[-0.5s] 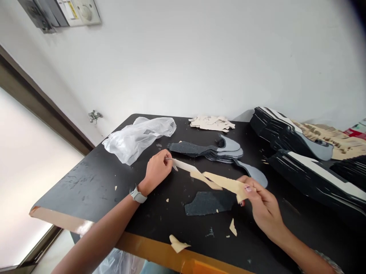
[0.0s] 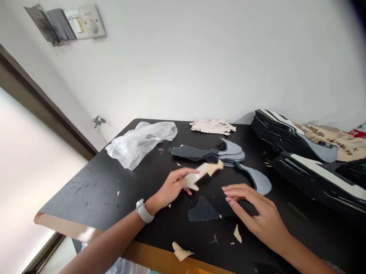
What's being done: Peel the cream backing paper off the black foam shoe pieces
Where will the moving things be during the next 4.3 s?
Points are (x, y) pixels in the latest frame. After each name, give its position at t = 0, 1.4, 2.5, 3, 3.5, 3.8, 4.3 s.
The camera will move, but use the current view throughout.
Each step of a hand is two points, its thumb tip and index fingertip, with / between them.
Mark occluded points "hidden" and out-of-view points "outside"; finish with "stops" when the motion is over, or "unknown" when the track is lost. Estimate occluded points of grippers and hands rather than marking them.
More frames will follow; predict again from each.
cream adhesive strip: (198, 173) (218, 191) (209, 175) (205, 174) (211, 182) (215, 192) (213, 190)
torn tan backing paper: (213, 167) (236, 186) (254, 179) (250, 185) (247, 185) stops
left hand: (188, 183)/(199, 173) (198, 203)/(222, 191) (183, 182)/(194, 175) (189, 184)/(200, 173) (196, 196)/(212, 182) (200, 206)/(222, 194) (202, 207)/(217, 189)
right hand: (232, 200)/(226, 197) (240, 182)/(239, 186) (275, 170)/(280, 177) (247, 179)/(246, 178) (233, 192)/(227, 186) (225, 198)/(219, 195) (221, 195)/(216, 192)

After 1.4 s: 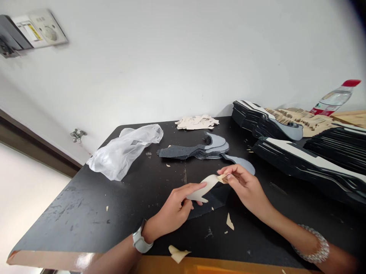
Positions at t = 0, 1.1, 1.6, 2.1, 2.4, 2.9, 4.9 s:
cream adhesive strip: (206, 186) (196, 172) (192, 171) (199, 179) (203, 188) (201, 186) (203, 188)
torn tan backing paper: (222, 177) (237, 168) (235, 174) (232, 175) stops
left hand: (189, 202)/(209, 185) (172, 183)/(182, 174) (177, 185)/(188, 171) (186, 195)/(200, 178) (190, 205)/(209, 188) (192, 205)/(205, 184) (184, 198)/(201, 185)
right hand: (225, 173)/(224, 177) (253, 156)/(258, 162) (232, 169)/(231, 168) (220, 184)/(214, 179) (213, 192)/(207, 190) (209, 189)/(205, 187) outside

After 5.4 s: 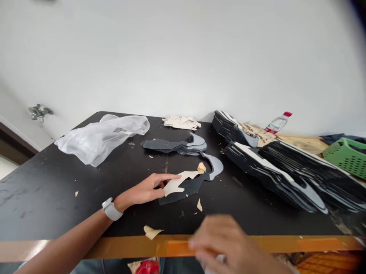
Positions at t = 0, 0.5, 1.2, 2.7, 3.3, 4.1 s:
cream adhesive strip: (181, 179) (185, 176) (182, 181) (185, 165) (186, 160) (163, 161)
torn tan backing paper: (201, 167) hidden hidden (203, 162) (207, 172) (187, 179)
left hand: (167, 194)/(180, 178) (187, 174)/(189, 175) (182, 172)/(191, 175) (178, 172)/(183, 168) (157, 145)/(172, 149) (178, 170)/(181, 170)
right hand: (194, 243)/(184, 242) (193, 182)/(192, 181) (191, 181)/(187, 179) (203, 177)/(206, 176) (198, 166)/(192, 162) (192, 178)/(187, 177)

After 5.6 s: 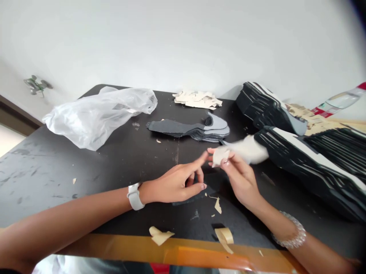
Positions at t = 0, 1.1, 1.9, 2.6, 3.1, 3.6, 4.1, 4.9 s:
cream adhesive strip: (237, 152) (209, 191) (205, 197) (198, 175) (211, 171) (193, 167) (233, 210) (197, 191)
black and grey foam shoe piece: (207, 190) (207, 190) (207, 190) (207, 190) (207, 190) (200, 187) (211, 182) (204, 177)
left hand: (204, 186)/(213, 155) (187, 193)/(177, 192) (185, 213)/(175, 207) (182, 188)/(182, 167) (182, 197)/(189, 177) (188, 203)/(198, 178) (186, 195)/(196, 174) (179, 182)/(192, 172)
right hand: (226, 160)/(221, 159) (215, 172)/(231, 181) (212, 179)/(229, 185) (212, 189)/(214, 161) (210, 191)/(216, 149) (206, 181)/(208, 155) (238, 170)/(238, 174) (209, 187)/(216, 188)

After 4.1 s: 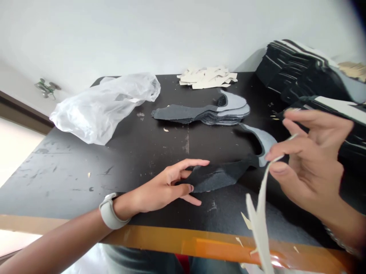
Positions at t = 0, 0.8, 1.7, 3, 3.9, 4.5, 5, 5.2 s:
cream adhesive strip: (261, 205) (212, 182) (210, 179) (213, 179) (215, 178) (219, 176) stops
black and grey foam shoe piece: (229, 172) (220, 166) (216, 167) (214, 167) (218, 167) stops
left hand: (199, 187)/(210, 163) (190, 173)/(205, 161) (193, 168)/(205, 162) (195, 185)/(207, 165) (196, 189)/(211, 171) (197, 190)/(214, 172) stops
right hand: (267, 156)/(267, 161) (227, 177)/(236, 177) (225, 173)/(233, 175) (223, 162)/(233, 166) (221, 163)/(230, 163) (234, 163)/(237, 165) (234, 160)/(236, 163) (233, 161)/(235, 163)

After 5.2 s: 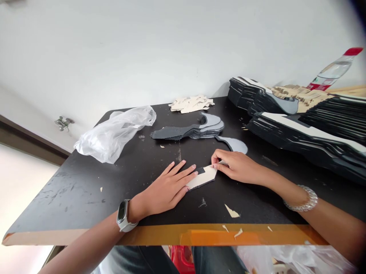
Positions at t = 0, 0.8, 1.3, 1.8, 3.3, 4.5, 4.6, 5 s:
cream adhesive strip: (206, 176) (208, 176) (210, 175) (210, 174) (292, 122) hidden hidden hidden
black and grey foam shoe piece: (202, 170) (202, 170) (202, 170) (202, 170) (304, 133) hidden hidden hidden
black and grey foam shoe piece: (188, 129) (188, 129) (188, 129) (188, 129) (188, 129) (204, 161) (206, 161) (204, 175)
right hand: (214, 164)/(216, 166) (213, 162)/(220, 162) (219, 164)/(224, 160) (226, 161)/(231, 161) (319, 129)/(323, 135) (211, 154)/(204, 142) (208, 143)/(202, 133) (185, 117)/(185, 110)

